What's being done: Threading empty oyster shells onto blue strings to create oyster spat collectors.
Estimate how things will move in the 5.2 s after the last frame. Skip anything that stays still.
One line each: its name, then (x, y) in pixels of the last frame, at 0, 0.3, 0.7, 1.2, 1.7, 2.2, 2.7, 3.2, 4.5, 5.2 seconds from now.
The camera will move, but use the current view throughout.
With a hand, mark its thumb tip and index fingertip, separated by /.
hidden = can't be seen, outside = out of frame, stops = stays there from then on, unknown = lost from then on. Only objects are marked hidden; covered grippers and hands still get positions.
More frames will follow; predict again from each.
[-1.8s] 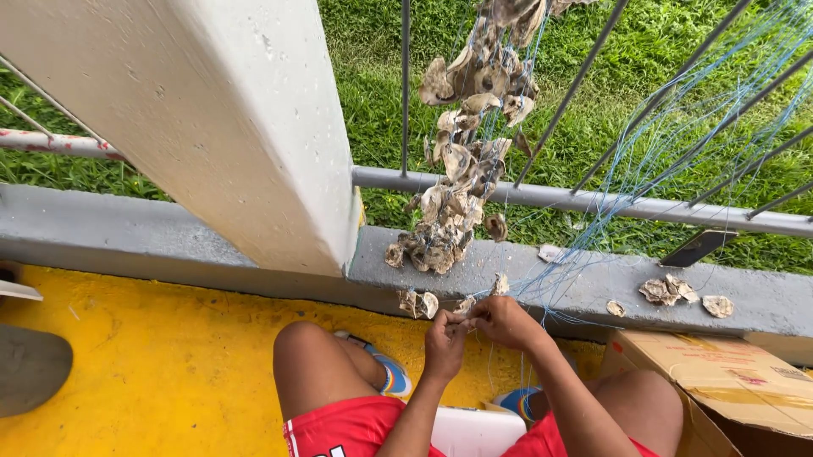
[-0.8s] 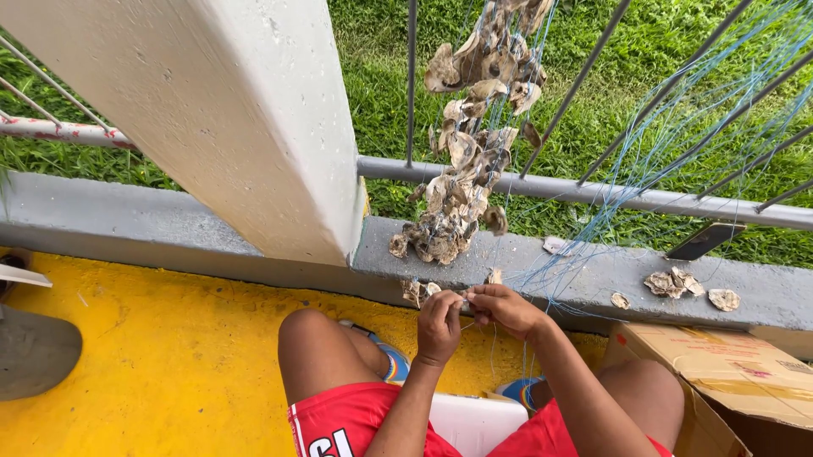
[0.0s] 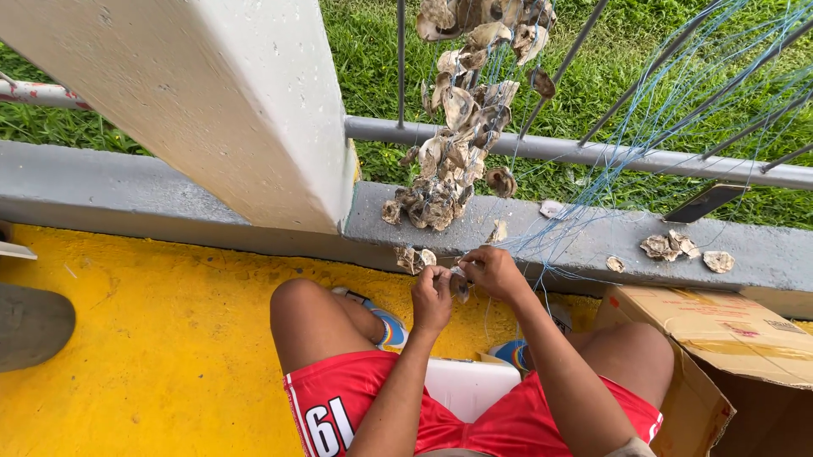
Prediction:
small gray-brown oyster shell: (459, 283) (464, 265) (462, 273) (465, 270) (467, 275) (463, 272) (461, 273) (459, 275) (471, 261) (471, 261)
blue string with shells: (478, 249) (469, 284) (477, 253) (481, 250) (481, 252) (473, 252) (472, 253) (480, 254) (454, 284) (454, 284)
left hand: (448, 271)/(447, 276) (445, 275)/(444, 277) (456, 270)/(455, 270) (463, 280)/(466, 277) (462, 278)/(462, 277) (458, 276)/(456, 271) (457, 272)/(455, 269) (454, 270)/(455, 274) (437, 271)/(436, 269) (433, 256)/(432, 253)
right hand: (462, 268)/(461, 263) (479, 256)/(478, 252) (471, 279)/(463, 270) (464, 272)/(470, 270) (471, 278)/(471, 276) (468, 272)/(466, 269) (465, 267)/(457, 272) (466, 264)/(472, 264) (464, 339)/(460, 322) (702, 242)/(734, 245)

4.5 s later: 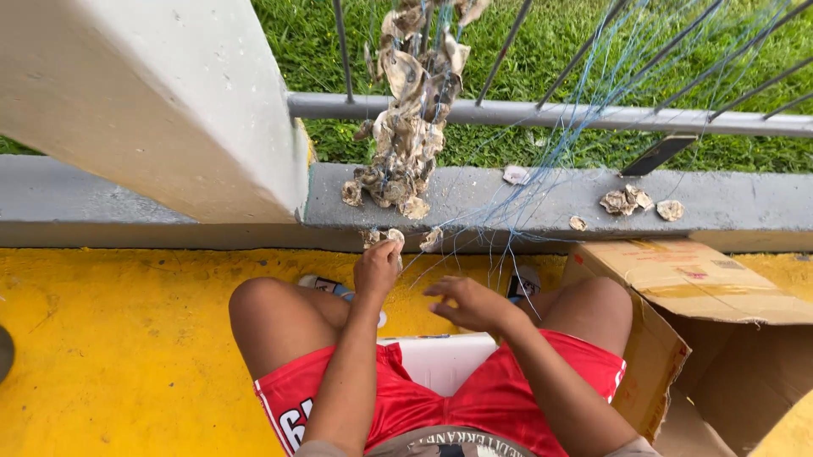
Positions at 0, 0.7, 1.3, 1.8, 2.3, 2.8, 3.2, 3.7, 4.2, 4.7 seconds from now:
handful of oyster shells: (625, 201) (625, 201) (618, 196) (695, 194) (522, 189) (454, 184) (466, 177) stops
purplish-gray oyster shell: (516, 175) (516, 175) (516, 175) (516, 175) (516, 175) (516, 175) (516, 175) (516, 175) (511, 176) (503, 210)
bundle of blue strings: (578, 124) (578, 124) (578, 124) (578, 124) (602, 122) (641, 129) (653, 67) stops
left hand: (400, 249)/(399, 247) (395, 234)/(394, 232) (391, 239)/(391, 237) (410, 241)/(382, 227) (540, 225)/(515, 194) (540, 318)/(535, 291) (505, 297)/(499, 245) (502, 270)/(492, 250) (488, 284)/(481, 269) (495, 219)/(492, 214)
right hand: (433, 312)/(428, 296) (650, 185)/(678, 185) (599, 217)/(628, 189) (669, 209)/(690, 191) (522, 234)/(512, 183) (444, 219)/(454, 168) (477, 183)/(492, 157) (535, 201)/(527, 199) (514, 178)/(532, 168) (508, 215)/(511, 210)

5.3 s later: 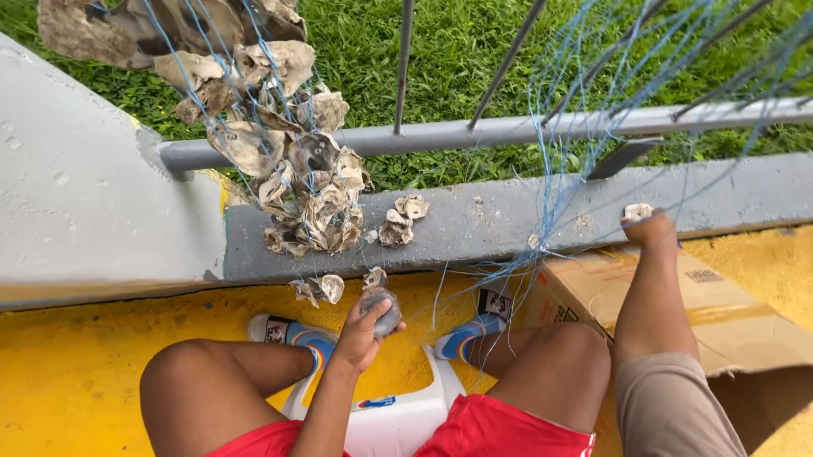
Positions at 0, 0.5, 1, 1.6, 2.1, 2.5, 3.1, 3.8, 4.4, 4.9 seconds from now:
purplish-gray oyster shell: (381, 312) (381, 306) (380, 322) (378, 308) (398, 277) (413, 254) (435, 221) (399, 208) (406, 244) (374, 314)
round cream oyster shell: (638, 213) (628, 216) (547, 228) (427, 246) stops
tiny cream oyster shell: (535, 241) (535, 241) (535, 241) (535, 241) (533, 240) (517, 236) (418, 297) (378, 330) (365, 309) hidden
left hand: (386, 304)/(384, 294) (391, 303)/(390, 282) (400, 326)/(395, 305) (398, 306)/(392, 293) (462, 232)/(439, 197) (459, 245)/(447, 209) (427, 299)/(423, 287) (392, 335)/(395, 323) (376, 310)/(377, 296) (374, 316)/(379, 292)
right hand: (620, 219)/(654, 216) (614, 215)/(639, 207) (668, 266)/(651, 245) (459, 247)/(470, 233) (533, 239)/(541, 229) (523, 236)/(523, 236) (437, 256)/(433, 254) (395, 223)/(403, 217) (420, 245)/(418, 247) (384, 318)/(382, 306)

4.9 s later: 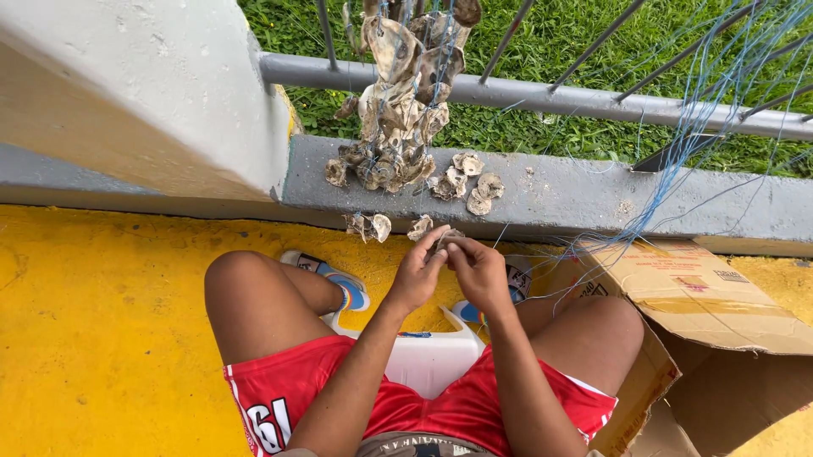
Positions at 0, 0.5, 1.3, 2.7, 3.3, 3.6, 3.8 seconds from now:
purplish-gray oyster shell: (445, 242) (432, 246) (413, 235) (443, 258) (383, 233) (381, 231) (395, 243)
single blue string: hidden (488, 258) (488, 256) (552, 293) (456, 285) stops
left hand: (442, 247)/(448, 227) (431, 243)/(438, 229) (413, 235)/(417, 225) (434, 270)/(452, 230) (377, 247)/(390, 196) (378, 249)/(387, 195) (397, 265)/(402, 209)
right hand: (452, 249)/(450, 240) (493, 218)/(485, 207) (468, 203)/(469, 202) (710, 365)/(687, 363) (532, 326)/(529, 339) (542, 325)/(538, 336) (532, 325)/(531, 335)

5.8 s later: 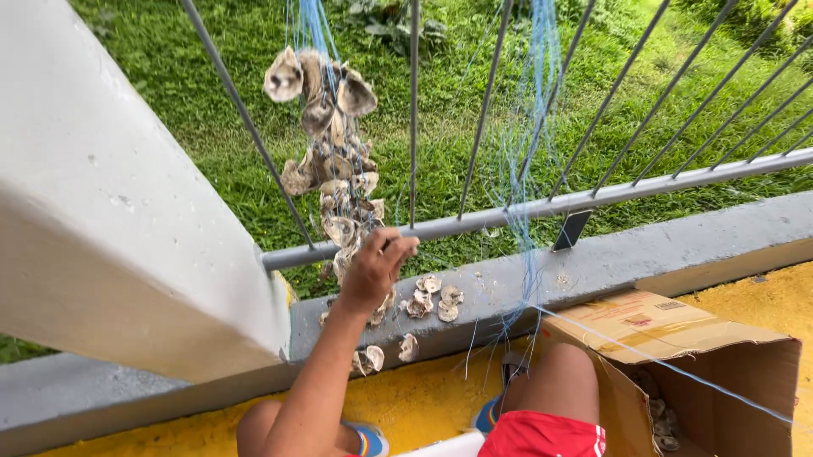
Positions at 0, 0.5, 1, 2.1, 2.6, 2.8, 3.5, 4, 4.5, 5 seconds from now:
purplish-gray oyster shell: hidden hidden hidden (442, 18) (433, 54) (433, 44) (439, 37) (451, 49) (440, 63) (456, 73)
single blue string: (572, 324) (574, 170) (541, 97) (520, 4) (457, 38) (455, 12) (460, 2) (455, 19) (467, 152) (449, 203)
left hand: (411, 248)/(412, 241) (429, 64)/(427, 53) (466, 90)/(471, 79) outside (444, 29)/(443, 36) (454, 28)/(447, 34) (455, 24)/(446, 31) (464, 38)/(455, 41) (453, 42)/(449, 46) (452, 54)/(461, 57)

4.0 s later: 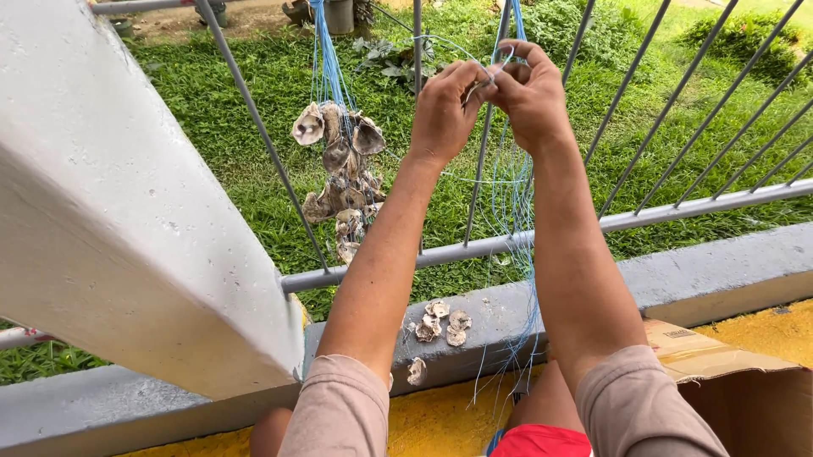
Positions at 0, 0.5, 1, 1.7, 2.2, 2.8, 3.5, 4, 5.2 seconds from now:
purplish-gray oyster shell: (478, 89) (466, 101) (480, 110) (493, 117) (487, 121) (489, 121) (500, 115) (500, 115) hidden
single blue string: (483, 63) (488, 184) (468, 232) (488, 237) (484, 239) (488, 244) (493, 248) (495, 251) (554, 369)
left hand: (491, 81)/(482, 83) (480, 83)/(476, 87) (478, 93)/(487, 95) (490, 106)/(500, 107) (492, 115)/(497, 106) (488, 127)/(483, 106) (485, 282)/(493, 287) (482, 325)/(488, 328) (447, 277)/(450, 274)
right hand: (489, 66)/(502, 40) (505, 258)/(499, 251) (459, 338)/(456, 334) (483, 334)/(483, 330) (479, 342)/(478, 337) (484, 342)/(482, 337) (486, 345)/(485, 342) (484, 354)/(487, 354) outside

